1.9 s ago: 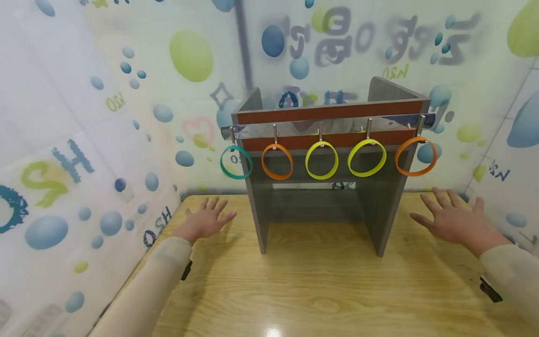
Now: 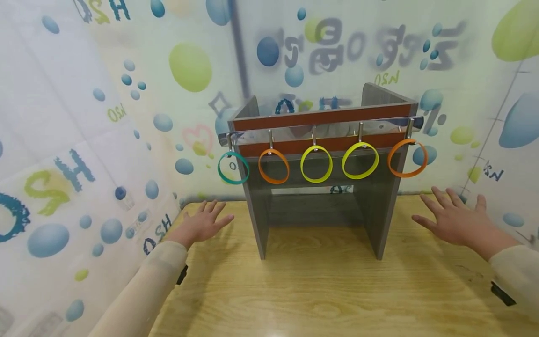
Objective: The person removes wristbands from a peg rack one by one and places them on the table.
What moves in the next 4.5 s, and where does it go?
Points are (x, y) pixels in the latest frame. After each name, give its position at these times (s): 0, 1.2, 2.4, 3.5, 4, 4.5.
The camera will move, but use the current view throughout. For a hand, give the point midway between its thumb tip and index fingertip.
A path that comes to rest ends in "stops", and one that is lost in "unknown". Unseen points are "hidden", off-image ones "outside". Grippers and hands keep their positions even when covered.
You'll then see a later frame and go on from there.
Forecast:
left hand: (224, 209) (243, 203) (246, 193) (235, 187) (225, 180) (222, 173)
right hand: (415, 208) (390, 199) (385, 190) stops

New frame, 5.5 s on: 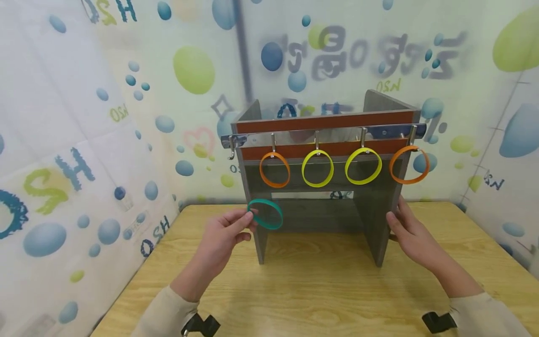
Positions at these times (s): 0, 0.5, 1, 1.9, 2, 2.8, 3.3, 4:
teal wristband: (265, 214) (268, 245) (268, 264) (268, 279) (270, 280) (367, 276) (399, 286) (394, 287)
left hand: (251, 216) (253, 244) (254, 260) (255, 275) (258, 275) (352, 273) (382, 279) (377, 286)

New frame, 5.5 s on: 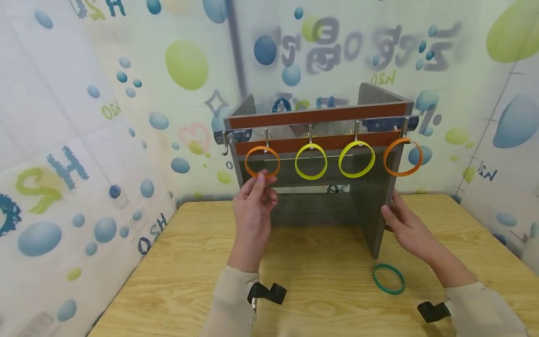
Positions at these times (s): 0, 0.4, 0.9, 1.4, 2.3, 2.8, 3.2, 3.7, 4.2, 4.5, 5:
orange wristband: (262, 162) (255, 157) (256, 158) (269, 167) (310, 210) (325, 234) (338, 249) (355, 267) (358, 276) stops
left hand: (261, 173) (255, 168) (256, 168) (267, 175) (294, 204) (311, 226) (325, 242) (340, 260) (344, 268) (343, 272) (341, 274)

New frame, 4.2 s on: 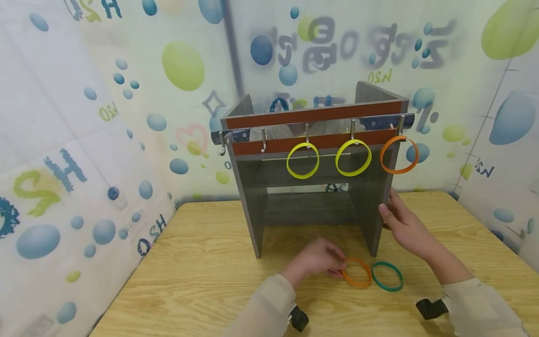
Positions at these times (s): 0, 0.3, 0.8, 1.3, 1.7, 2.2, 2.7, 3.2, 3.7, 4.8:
yellow wristband: (303, 161) (303, 161) (303, 161) (303, 161) (303, 161) (304, 161) (295, 153) (318, 171) (320, 183) (315, 207)
left hand: (342, 266) (342, 270) (340, 272) (336, 248) (311, 191) (307, 177) (301, 167) (312, 184) (310, 194) (301, 207)

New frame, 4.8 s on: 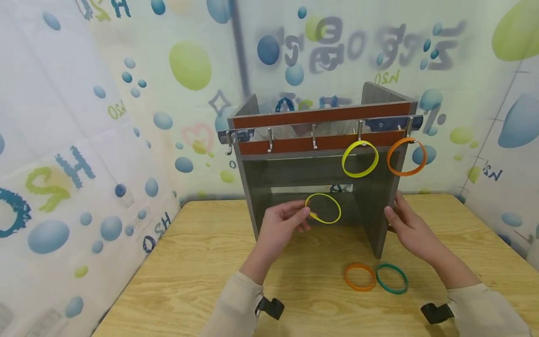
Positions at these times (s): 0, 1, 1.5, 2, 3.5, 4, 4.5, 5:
yellow wristband: (323, 208) (316, 228) (316, 238) (324, 253) (330, 267) (332, 273) stops
left hand: (306, 207) (300, 225) (300, 235) (308, 246) (316, 261) (318, 267) (318, 270) (330, 224)

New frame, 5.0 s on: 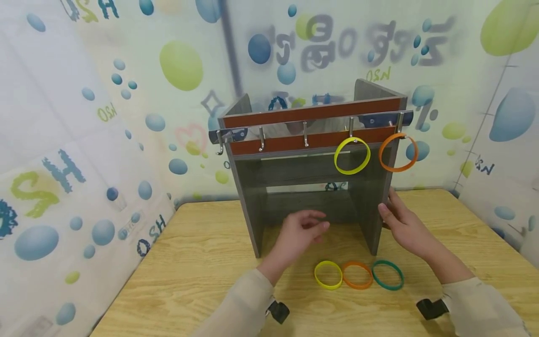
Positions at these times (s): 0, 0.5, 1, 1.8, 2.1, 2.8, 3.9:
yellow wristband: (352, 155) (352, 155) (352, 156) (356, 154) (355, 151) (354, 152) (310, 222)
left hand: (324, 222) (338, 180) (340, 171) (342, 167) (340, 163) (337, 165) (295, 218)

